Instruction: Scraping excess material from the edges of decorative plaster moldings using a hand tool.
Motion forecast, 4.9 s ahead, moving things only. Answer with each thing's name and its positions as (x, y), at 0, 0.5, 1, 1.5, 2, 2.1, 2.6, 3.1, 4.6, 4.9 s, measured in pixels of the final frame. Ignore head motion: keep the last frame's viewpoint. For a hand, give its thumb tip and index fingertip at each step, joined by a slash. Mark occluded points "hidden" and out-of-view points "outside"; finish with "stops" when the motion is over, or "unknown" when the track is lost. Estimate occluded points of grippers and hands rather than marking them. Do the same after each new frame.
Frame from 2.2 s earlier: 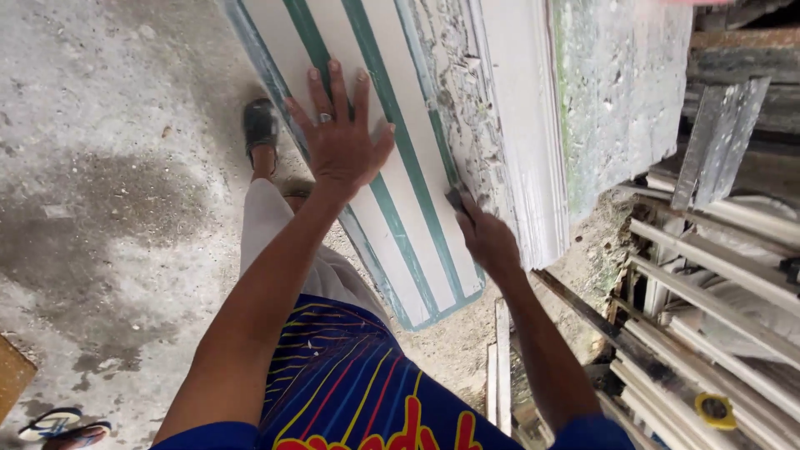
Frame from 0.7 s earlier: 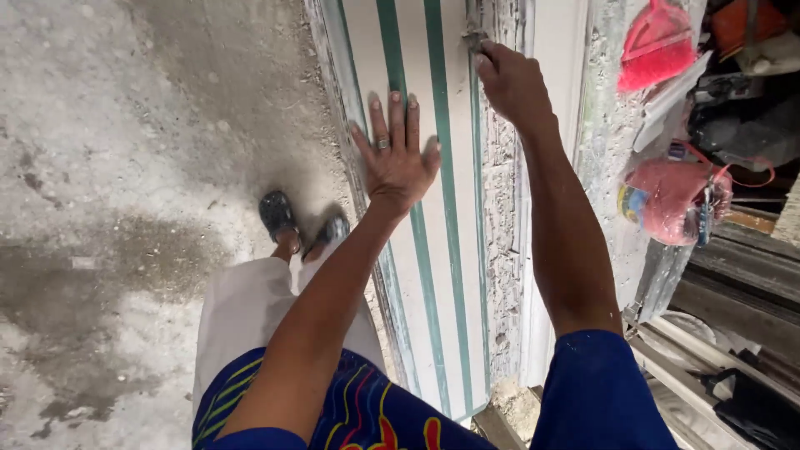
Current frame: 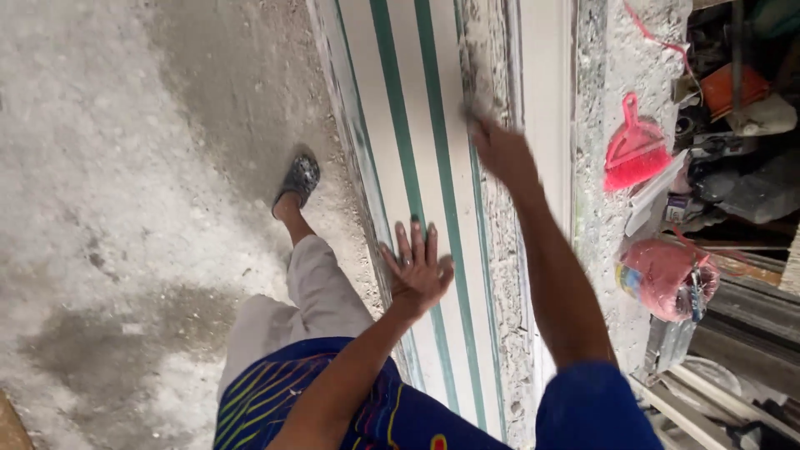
metal scraper with wooden handle: (472, 115) outside outside outside outside outside outside outside outside outside
left hand: (450, 263)/(433, 226) (457, 275)/(439, 249) outside outside outside outside outside outside outside outside
right hand: (471, 139)/(477, 126) outside outside outside outside outside outside outside outside outside

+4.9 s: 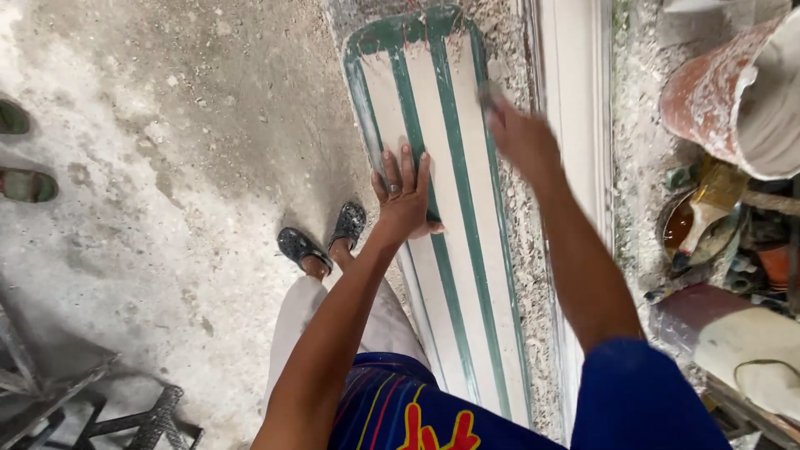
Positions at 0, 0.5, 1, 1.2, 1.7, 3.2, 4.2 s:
metal scraper with wooden handle: (489, 98) (516, 283) (536, 443) outside outside outside outside
left hand: (443, 232)/(426, 156) (430, 239)/(414, 185) (302, 387)/(276, 369) outside outside outside outside
right hand: (488, 119)/(491, 107) (519, 302)/(520, 281) outside/(539, 437) outside outside outside outside

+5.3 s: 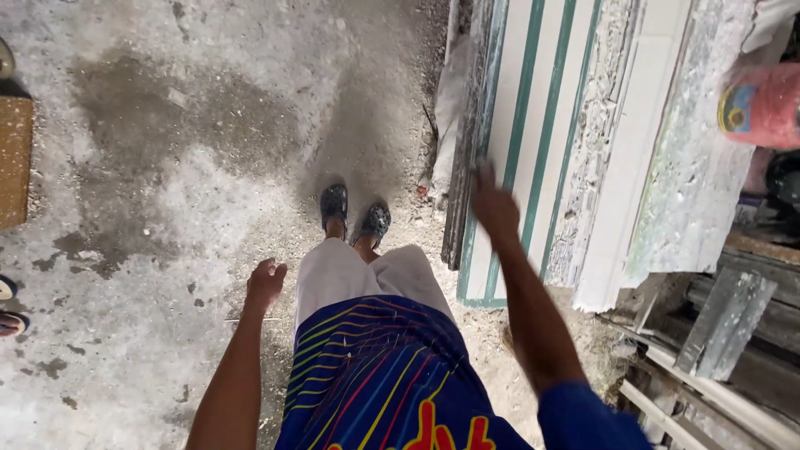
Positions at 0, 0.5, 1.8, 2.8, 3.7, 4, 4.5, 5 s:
metal scraper with wooden handle: (484, 171) (481, 181) outside outside outside outside outside outside
left hand: (286, 264)/(272, 260) (281, 270)/(267, 269) (296, 17)/(286, 12) (257, 43)/(233, 43) outside outside outside outside
right hand: (469, 185)/(480, 168) (463, 186)/(477, 175) outside outside outside outside outside outside

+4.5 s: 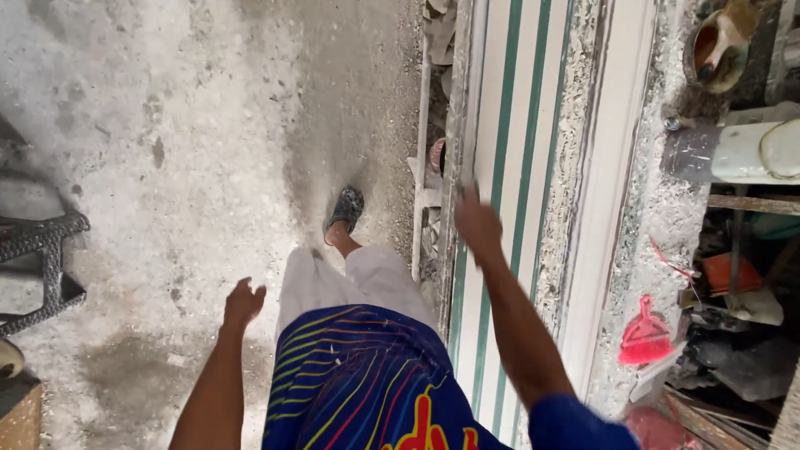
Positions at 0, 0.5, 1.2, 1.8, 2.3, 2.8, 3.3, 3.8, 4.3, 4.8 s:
metal scraper with wooden handle: (468, 189) (469, 189) (470, 58) outside outside outside outside outside outside outside
left hand: (267, 284)/(252, 278) (280, 225)/(266, 219) (269, 238)/(257, 238) (216, 145)/(207, 149) (229, 147)/(219, 151) (233, 64)/(221, 70) outside outside outside outside
right hand: (454, 207)/(460, 207) (459, 200)/(470, 182) (461, 70)/(469, 74) outside outside outside outside outside outside outside

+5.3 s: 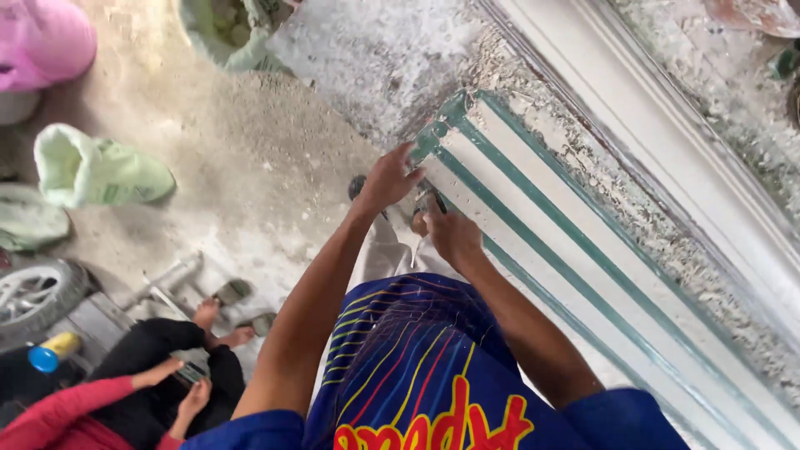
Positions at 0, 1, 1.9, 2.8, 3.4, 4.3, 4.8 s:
metal scraper with wooden handle: (428, 198) (420, 192) (447, 228) (492, 313) (505, 301) (550, 393) (435, 353)
left hand: (423, 169)/(413, 149) (440, 148)/(446, 143) (443, 145)/(447, 140) (440, 146)/(438, 131) (439, 149)/(434, 130) (462, 154)/(482, 109) (516, 233)/(547, 197)
right hand: (425, 219)/(427, 196) (407, 204)/(422, 189) (437, 247)/(451, 224) (484, 310)/(495, 310) (495, 306)/(497, 300) (537, 382)/(533, 382) (438, 351)/(421, 346)

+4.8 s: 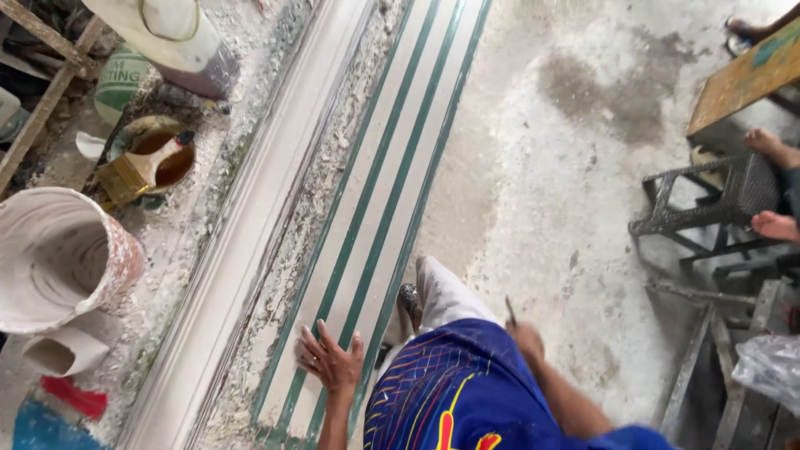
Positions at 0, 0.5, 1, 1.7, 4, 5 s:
metal scraper with wooden handle: (511, 314) (471, 98) (263, 60) (322, 112) (492, 19) outside
left hand: (356, 333)/(317, 321) (370, 248)/(326, 247) (379, 204)/(332, 229) (380, 203)/(326, 215) unknown
right hand: (507, 316)/(513, 327) (473, 121)/(468, 115) (279, 50)/(267, 49) (340, 100)/(336, 105) (498, 28)/(497, 25) outside

